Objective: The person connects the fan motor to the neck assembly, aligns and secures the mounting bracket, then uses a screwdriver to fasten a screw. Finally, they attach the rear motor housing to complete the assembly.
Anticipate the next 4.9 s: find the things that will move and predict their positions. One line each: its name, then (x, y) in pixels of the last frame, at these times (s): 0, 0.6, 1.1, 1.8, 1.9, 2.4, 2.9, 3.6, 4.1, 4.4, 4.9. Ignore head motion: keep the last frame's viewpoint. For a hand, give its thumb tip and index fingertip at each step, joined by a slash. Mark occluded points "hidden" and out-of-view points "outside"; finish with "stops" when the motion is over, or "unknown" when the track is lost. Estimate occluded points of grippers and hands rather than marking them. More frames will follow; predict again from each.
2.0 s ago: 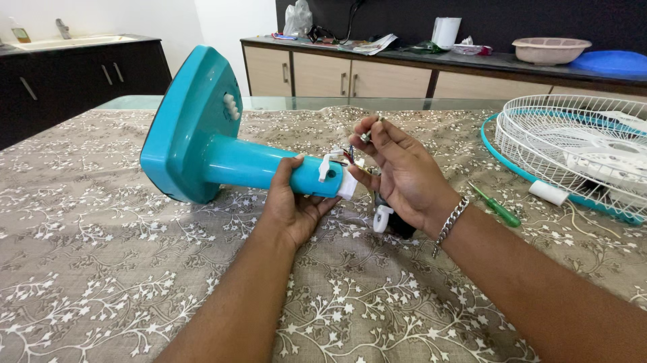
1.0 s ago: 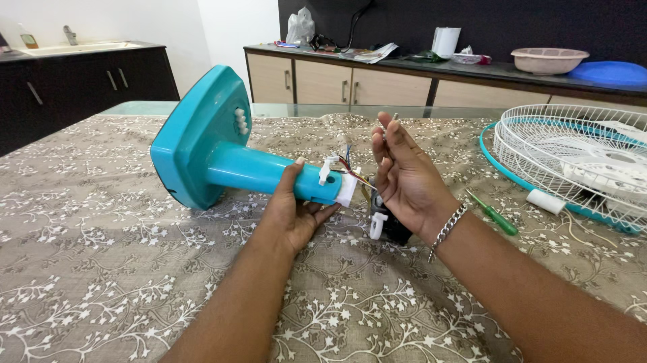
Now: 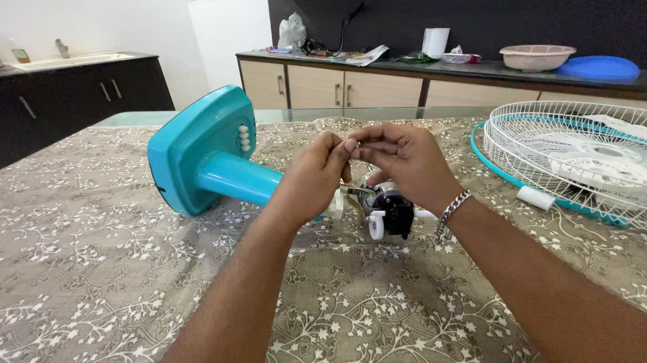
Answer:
long metal bolt: (357, 145) (364, 154) (368, 163) (367, 170) (365, 169) (363, 174) stops
small metal nut: hidden (366, 152) (371, 163) (369, 170) hidden hidden hidden (367, 174) stops
left hand: (351, 140)/(346, 162) (351, 159)/(348, 165) (359, 170)/(358, 161) (362, 181)/(359, 168) (356, 175)/(358, 163) (361, 180)/(360, 160) (361, 179)/(354, 156) (356, 178)/(360, 170) (357, 179)/(361, 165) (357, 182)/(358, 170) (355, 180)/(357, 170)
right hand: (361, 153)/(352, 139) (379, 137)/(370, 157) (402, 148)/(377, 159) (373, 180)/(367, 167) (372, 179)/(369, 167) (376, 173)/(373, 177) (375, 175)/(372, 176) (371, 179)/(371, 172) stops

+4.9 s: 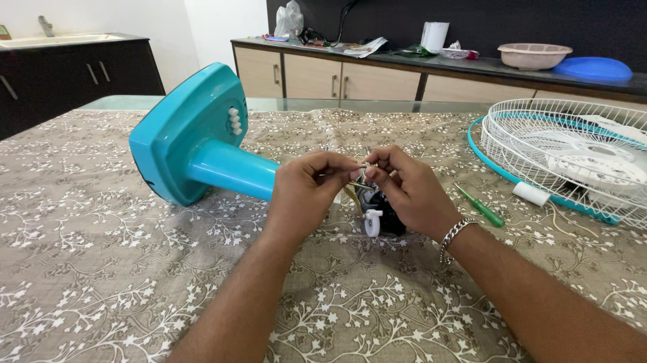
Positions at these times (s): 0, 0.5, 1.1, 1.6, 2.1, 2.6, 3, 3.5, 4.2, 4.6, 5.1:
left hand: (354, 173)/(356, 163) (354, 174)/(355, 153) (348, 169)/(345, 155) (354, 169)/(349, 147) (354, 170)/(351, 144) (353, 171)/(344, 151) (353, 170)/(347, 151) (359, 180)/(358, 165) (358, 181)/(353, 165) (359, 178)/(354, 164) (362, 178)/(350, 184)
right hand: (370, 172)/(369, 163) (368, 174)/(369, 165) (369, 174)/(370, 165) (369, 175)/(370, 165) (369, 176)/(367, 165) (366, 174)/(364, 163) (369, 177)/(365, 165) (378, 175)/(378, 170) (374, 175)/(374, 168) (379, 170)/(371, 164) (372, 188)/(367, 177)

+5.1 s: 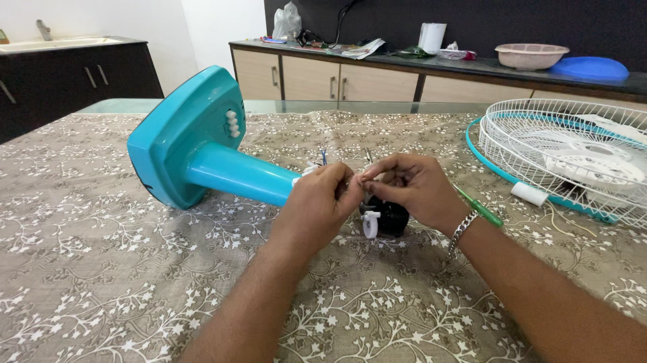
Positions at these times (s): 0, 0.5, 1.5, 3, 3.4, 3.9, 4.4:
left hand: (362, 180)/(350, 185) (373, 195)/(353, 199) (371, 195)/(352, 202) (353, 167)/(345, 195) (360, 170)/(347, 185) (359, 178)/(348, 180) (362, 177)/(353, 166)
right hand: (372, 189)/(367, 178) (379, 179)/(377, 173) (379, 178)/(376, 172) (371, 191)/(373, 182) (372, 187)/(375, 179) stops

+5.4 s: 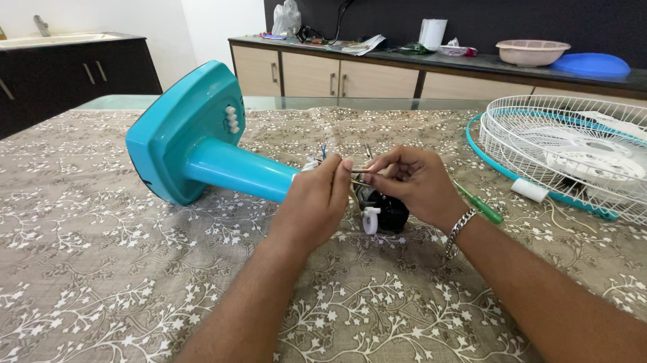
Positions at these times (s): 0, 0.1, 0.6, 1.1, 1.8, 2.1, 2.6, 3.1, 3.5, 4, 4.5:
black and silver fan motor with white bracket: (383, 205) (383, 205) (383, 205) (383, 205) (383, 205) (383, 205) (383, 205) (383, 205) (383, 205) (383, 205) (386, 186)
long metal bolt: (361, 170) (368, 159) (383, 149) (401, 139) (436, 150) (427, 166) (392, 183) (352, 202) (316, 218) (313, 213) (317, 211)
left hand: (349, 162)/(340, 178) (343, 160)/(339, 176) (349, 158)/(349, 141) (361, 172)/(356, 158) (244, 152)/(208, 173) (276, 171)/(285, 188) (288, 170)/(299, 180) (289, 170)/(302, 177) (290, 171)/(302, 179) (292, 171)/(303, 180) (298, 170)/(306, 180)
right hand: (373, 180)/(375, 174) (377, 168)/(378, 162) (441, 144)/(431, 144) (371, 166)/(382, 161) (415, 165)/(433, 168) (418, 181)/(430, 178) (440, 126)/(426, 149) (323, 196)/(312, 201) (318, 223)/(305, 225) (314, 216)/(302, 216) (314, 213)/(300, 209)

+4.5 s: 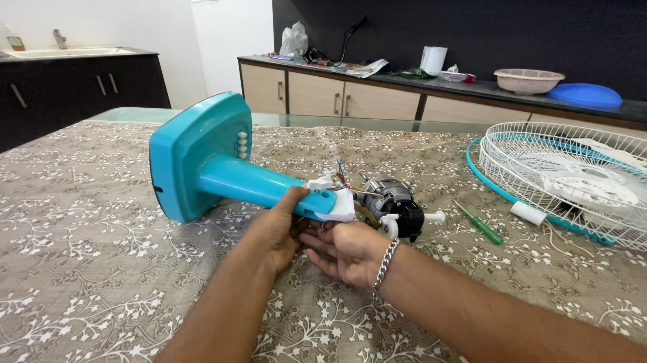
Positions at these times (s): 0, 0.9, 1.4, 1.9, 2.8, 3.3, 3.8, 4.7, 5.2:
left hand: (306, 187)/(313, 197) (312, 187)/(317, 197) (321, 195)/(319, 200) (322, 225)/(325, 218) (313, 224)/(319, 221) (315, 228)/(323, 215) (316, 221)/(322, 206) (320, 212)/(330, 211) (319, 220)/(331, 217)
right hand: (320, 230)/(306, 225) (322, 233)/(313, 224) (320, 234)/(312, 240) (321, 235)/(316, 234) (339, 213)/(332, 225) (372, 188)/(377, 165) (366, 195)/(369, 180) stops

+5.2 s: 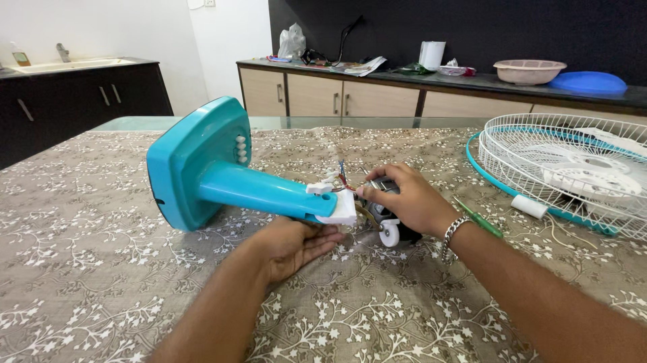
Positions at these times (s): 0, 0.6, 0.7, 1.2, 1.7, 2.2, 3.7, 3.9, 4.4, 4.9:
teal fan base with neck: (210, 176) (219, 160) (219, 163) (224, 168) (222, 168) (223, 167) (224, 159) (231, 155) (229, 156) (222, 154)
black and silver fan motor with white bracket: (391, 212) (390, 211) (389, 213) (389, 213) (387, 213) (390, 218) (395, 232) stops
left hand: (319, 222)/(331, 218) (316, 218)/(325, 214) (314, 216)/(324, 212) (316, 221)/(328, 215) (310, 191)/(334, 206) (306, 183)/(327, 205) (314, 183)/(333, 199) (295, 169)/(329, 203) (310, 177)/(331, 200) (314, 179)/(334, 198)
right hand: (361, 192)/(371, 182) (365, 195)/(376, 181) (363, 196)/(375, 180) (363, 194)/(376, 181) (357, 198)/(371, 180) (329, 216)/(340, 186) (343, 226)/(350, 181) (341, 227)/(350, 179) (341, 225)/(352, 177) (344, 225)/(358, 178)

